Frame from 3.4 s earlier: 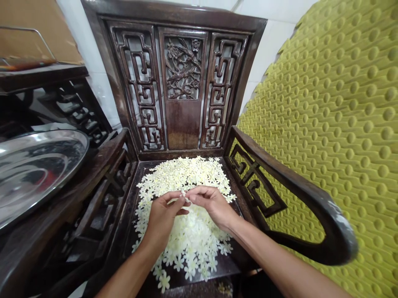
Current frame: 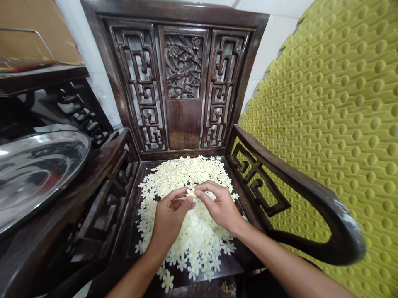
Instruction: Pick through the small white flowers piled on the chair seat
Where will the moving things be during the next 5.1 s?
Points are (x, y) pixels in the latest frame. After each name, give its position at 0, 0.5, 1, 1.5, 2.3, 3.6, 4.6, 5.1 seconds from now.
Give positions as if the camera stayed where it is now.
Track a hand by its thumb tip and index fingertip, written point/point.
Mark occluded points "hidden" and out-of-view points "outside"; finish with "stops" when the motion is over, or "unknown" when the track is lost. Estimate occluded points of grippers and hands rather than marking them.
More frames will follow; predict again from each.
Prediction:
left hand: (193, 197)/(191, 193) (193, 199)/(187, 198) (193, 197)/(186, 196) (193, 199)/(191, 200) (184, 193)/(182, 197) (193, 198)/(187, 197) (190, 194)/(192, 196) (190, 196)/(192, 198)
right hand: (197, 192)/(193, 194) (189, 200)/(190, 195) (197, 193)/(198, 198) (194, 198)/(195, 200) (199, 189)/(198, 193) (194, 195)/(192, 195) stops

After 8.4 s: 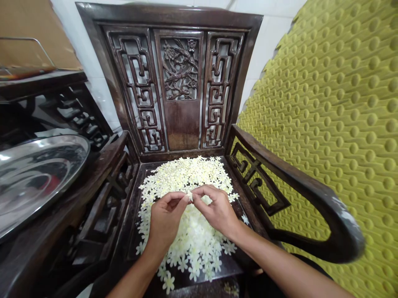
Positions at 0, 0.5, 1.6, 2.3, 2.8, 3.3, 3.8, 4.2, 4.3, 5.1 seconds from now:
left hand: (190, 198)/(188, 197) (186, 195)/(185, 195) (191, 198)/(190, 198) (186, 195)/(185, 196) (188, 196)/(186, 196) (192, 199)/(189, 198) (190, 197)/(188, 197) (192, 199)/(189, 196) (192, 198)/(189, 196) (182, 193)/(181, 195)
right hand: (195, 196)/(191, 198) (197, 191)/(194, 193) (195, 196)/(190, 198) (198, 188)/(196, 195) (192, 195)/(191, 194) (195, 196)/(191, 198) (194, 196)/(189, 197) (196, 195)/(193, 198) (196, 195)/(193, 198) (199, 187)/(197, 195)

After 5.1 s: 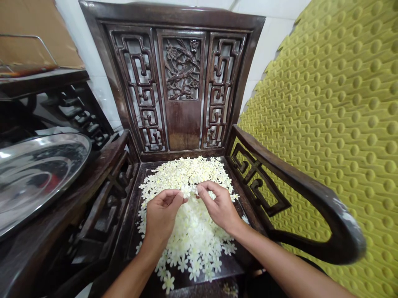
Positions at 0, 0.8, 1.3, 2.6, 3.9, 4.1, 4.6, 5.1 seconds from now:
left hand: (183, 192)/(182, 194) (192, 197)/(192, 198) (191, 197)/(190, 198) (190, 196)/(189, 198) (193, 198)/(192, 196) (189, 195)/(191, 197) stops
right hand: (200, 187)/(197, 194) (197, 193)/(194, 197) (197, 193)/(193, 198) (194, 193)/(192, 198) (195, 195)/(191, 198) (194, 197)/(188, 197) stops

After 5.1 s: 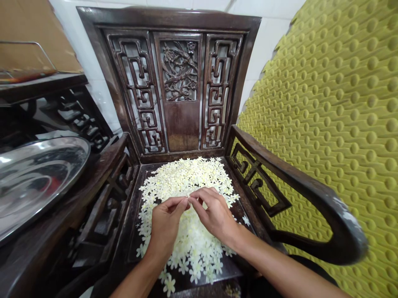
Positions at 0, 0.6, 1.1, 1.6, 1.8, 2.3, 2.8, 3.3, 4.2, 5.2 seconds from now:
left hand: (189, 199)/(190, 200) (191, 202)/(192, 202) (190, 201)/(192, 201) (192, 204)/(192, 201) (191, 203)/(192, 199) (190, 203)/(191, 202) (192, 207)/(192, 201) (197, 207)/(196, 203) (186, 197)/(184, 198) (191, 201)/(189, 201)
right hand: (191, 199)/(189, 202) (193, 197)/(189, 201) (192, 197)/(188, 201) (193, 198)/(192, 203) (193, 199)/(190, 201) (192, 201)/(189, 201) (195, 200)/(195, 204) (198, 199)/(197, 204) (197, 191)/(196, 189) (196, 197)/(194, 202)

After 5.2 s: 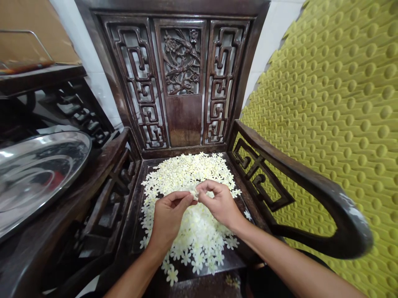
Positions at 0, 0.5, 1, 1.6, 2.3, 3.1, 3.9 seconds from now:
right hand: (199, 191)/(197, 196) (198, 188)/(194, 187) (195, 194)/(194, 199) (198, 194)/(197, 199) (199, 193)/(196, 198) (193, 194)/(191, 194) (197, 194)/(193, 198)

